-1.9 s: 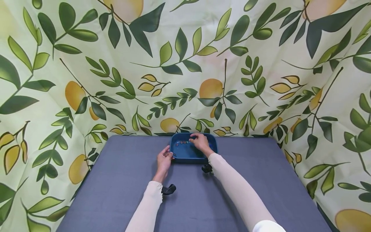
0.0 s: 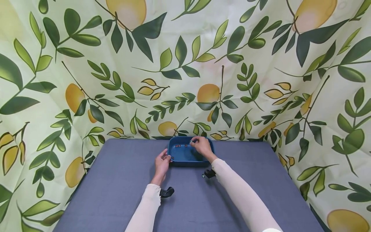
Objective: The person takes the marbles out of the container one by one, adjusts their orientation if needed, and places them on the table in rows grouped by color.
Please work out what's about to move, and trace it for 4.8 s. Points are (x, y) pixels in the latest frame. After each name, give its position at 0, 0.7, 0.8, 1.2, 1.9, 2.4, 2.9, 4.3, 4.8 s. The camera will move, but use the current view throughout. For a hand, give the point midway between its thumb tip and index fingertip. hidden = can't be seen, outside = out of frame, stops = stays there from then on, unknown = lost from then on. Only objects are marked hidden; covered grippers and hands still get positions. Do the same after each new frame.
green glass marble: (191, 142) (199, 149) (201, 150) (207, 155) (221, 165) (228, 169) (230, 172) stops
right hand: (193, 143) (200, 150) (202, 152) (208, 157) (223, 167) (232, 172) (233, 174) (232, 162) (220, 150)

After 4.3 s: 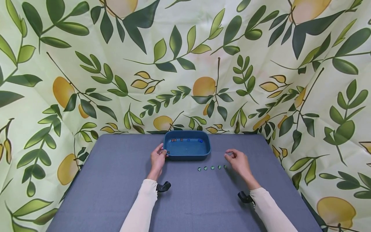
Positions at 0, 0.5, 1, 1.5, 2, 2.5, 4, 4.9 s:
right hand: (228, 155) (216, 145) (203, 137) (191, 136) (183, 138) (183, 140) stops

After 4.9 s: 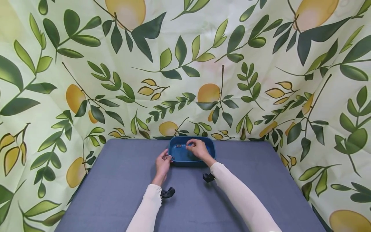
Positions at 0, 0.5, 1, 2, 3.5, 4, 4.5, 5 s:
red glass marble: (187, 145) (193, 149) (199, 158) (206, 178) (205, 182) stops
right hand: (188, 147) (194, 150) (200, 160) (207, 181) (207, 184) (210, 172) (205, 155) (195, 144)

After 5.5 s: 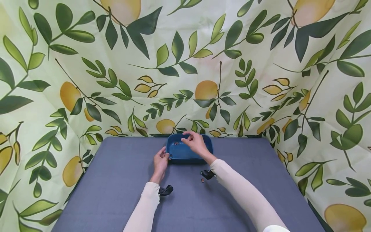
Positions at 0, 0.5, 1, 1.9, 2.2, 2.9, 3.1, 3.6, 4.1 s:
red glass marble: (177, 143) (177, 143) (177, 143) (177, 144) (178, 144) (182, 142) (183, 142) (186, 143) (195, 148)
right hand: (183, 137) (180, 140) (179, 142) (178, 145) (179, 147) (183, 144) (184, 143) (187, 146) (196, 150)

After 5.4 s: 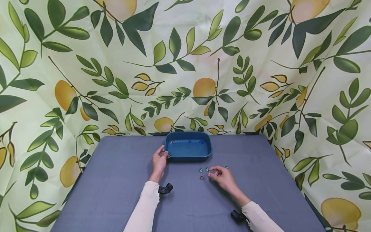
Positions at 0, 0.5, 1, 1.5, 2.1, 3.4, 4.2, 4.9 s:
right hand: (211, 175) (210, 178) (210, 179) (210, 180) (216, 168) (191, 139) (176, 146) (172, 154)

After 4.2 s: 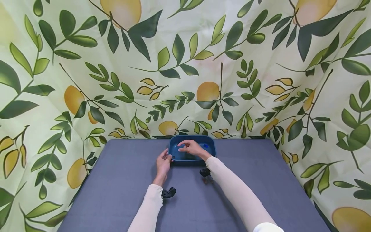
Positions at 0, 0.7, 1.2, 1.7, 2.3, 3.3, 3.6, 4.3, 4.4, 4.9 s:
red glass marble: hidden (175, 153) (174, 155) (174, 154) (179, 148) (194, 151) (198, 155) (211, 162) (214, 163) (221, 172)
right hand: (179, 149) (175, 157) (175, 159) (175, 158) (180, 151) (195, 153) (199, 157) (213, 165) (216, 166) (222, 175)

